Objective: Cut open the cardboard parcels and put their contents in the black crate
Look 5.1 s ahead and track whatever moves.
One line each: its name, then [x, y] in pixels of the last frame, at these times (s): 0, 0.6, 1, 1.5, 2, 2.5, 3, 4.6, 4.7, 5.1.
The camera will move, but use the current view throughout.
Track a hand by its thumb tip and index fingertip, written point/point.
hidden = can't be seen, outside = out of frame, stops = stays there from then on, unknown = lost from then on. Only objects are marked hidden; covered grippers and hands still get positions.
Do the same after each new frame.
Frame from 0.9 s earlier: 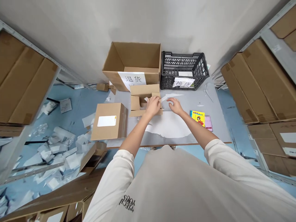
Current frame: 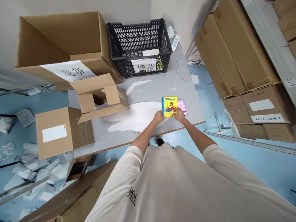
yellow picture book: [170, 107] [159, 110] [153, 114] [154, 114] [151, 112] [147, 116] [149, 114] [148, 119] [149, 118] [152, 104]
left hand: [163, 116]/[164, 112] [153, 121]/[154, 117] [149, 126]/[150, 121] [152, 127]/[150, 121] [146, 114]/[149, 113] [143, 117]/[140, 115] [148, 125]/[146, 120] [144, 127]/[142, 125] [144, 126]/[143, 124] [143, 115]/[142, 111]
right hand: [173, 113]/[172, 110] [164, 115]/[162, 115] [158, 119]/[158, 116] [157, 116]/[159, 114] [151, 117]/[150, 115] [156, 121]/[154, 118] [155, 121]/[156, 117] [154, 125]/[154, 121] [154, 124]/[155, 122] [153, 114]/[155, 114]

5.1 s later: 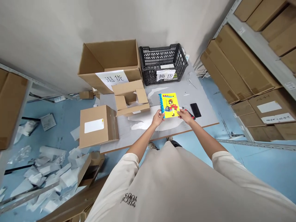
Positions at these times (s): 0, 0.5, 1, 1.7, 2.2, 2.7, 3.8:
small open cardboard box: [131, 99] [131, 99] [131, 99] [132, 99] [132, 100] [134, 102] [69, 136]
yellow picture book: [169, 105] [163, 79] [163, 67] stops
left hand: [166, 112]/[163, 110] [163, 85]/[160, 85] [160, 80]/[155, 77] [141, 98]/[141, 93] [117, 117]/[114, 108] [123, 110]/[125, 111] [70, 163]/[72, 160]
right hand: [174, 111]/[175, 112] [172, 82]/[173, 82] [171, 76]/[172, 74] [160, 95]/[159, 94] [152, 110]/[147, 101] [149, 104]/[149, 103] [102, 120]/[99, 115]

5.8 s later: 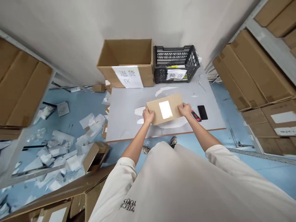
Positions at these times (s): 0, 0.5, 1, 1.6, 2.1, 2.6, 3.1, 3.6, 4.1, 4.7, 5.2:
taped cardboard parcel with white label: [165, 110] [174, 110] [175, 108] [175, 109] [176, 107] [175, 115] [177, 113] [176, 106] [172, 104] [163, 103] [181, 102]
left hand: [153, 112]/[150, 106] [165, 109]/[161, 103] [164, 99]/[158, 97] [163, 108]/[160, 107] [164, 101]/[157, 97] unknown
right hand: [178, 106]/[180, 106] [190, 108]/[191, 109] [193, 96]/[193, 95] [191, 107]/[191, 107] [193, 98]/[194, 94] [192, 109]/[191, 112] [193, 102]/[194, 99] [193, 107]/[192, 104] [190, 104]/[188, 101] [173, 107]/[175, 98] [192, 102]/[193, 96]

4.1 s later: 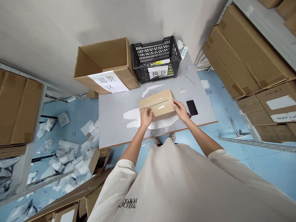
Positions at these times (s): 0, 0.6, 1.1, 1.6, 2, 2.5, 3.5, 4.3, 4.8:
taped cardboard parcel with white label: [157, 105] [146, 106] [164, 103] [149, 104] [144, 107] [155, 107] [159, 108] stops
red and black utility knife: [189, 115] [189, 115] [189, 115] [189, 115] [189, 115] [189, 115] [182, 110] [167, 109] [153, 108]
left hand: [151, 112]/[151, 109] [136, 111]/[135, 105] [155, 109]/[154, 103] [158, 109]/[150, 101] [131, 113]/[129, 107] [139, 117]/[141, 113] [149, 117]/[148, 111] [154, 119]/[156, 113] [155, 121]/[157, 114]
right hand: [172, 105]/[171, 101] [155, 110]/[158, 100] [173, 103]/[176, 95] [163, 102]/[161, 102] [160, 111]/[162, 108] [170, 110]/[171, 104] [184, 114]/[185, 111] unknown

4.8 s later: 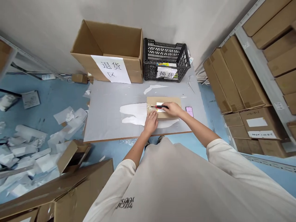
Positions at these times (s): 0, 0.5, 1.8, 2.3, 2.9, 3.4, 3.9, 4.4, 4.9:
red and black utility knife: [160, 107] [156, 107] [165, 105] [182, 104] [199, 105] [199, 105] [195, 105] [198, 108] [199, 110]
left hand: [156, 120]/[159, 113] [156, 121]/[160, 114] [155, 121]/[159, 113] [155, 120]/[157, 113] [167, 117]/[166, 108] stops
right hand: [162, 108]/[161, 106] [160, 108]/[158, 105] [167, 107]/[166, 106] [180, 106]/[180, 107] [196, 109]/[194, 109] [190, 108]/[191, 109] [187, 108]/[186, 108] [187, 110]/[186, 112] [188, 112]/[189, 114]

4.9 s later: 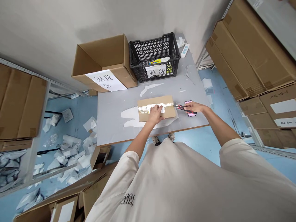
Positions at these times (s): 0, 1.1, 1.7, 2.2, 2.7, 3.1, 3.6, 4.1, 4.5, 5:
taped cardboard parcel with white label: [156, 109] [156, 107] [156, 108] [157, 108] [157, 108] [155, 107] [154, 107] [152, 108] [147, 111] [147, 111]
red and black utility knife: [184, 108] [183, 107] [183, 103] [176, 97] [164, 97] [166, 107] [173, 100] [171, 102] [169, 109] [173, 107]
left hand: [164, 118]/[163, 107] [161, 107]/[161, 97] [160, 105]/[159, 98] [158, 112]/[156, 105] [152, 119]/[153, 116] [148, 112]/[147, 105] [166, 110]/[157, 100] [152, 122]/[158, 107] [155, 122]/[157, 109] [156, 121]/[157, 109]
right hand: [181, 109]/[185, 110] [183, 110]/[180, 106] [185, 106]/[183, 101] [177, 101]/[176, 98] [164, 99]/[165, 97] [166, 110]/[167, 108] [170, 101]/[173, 101] [169, 101]/[171, 102] [167, 108]/[168, 110] [172, 109]/[174, 108]

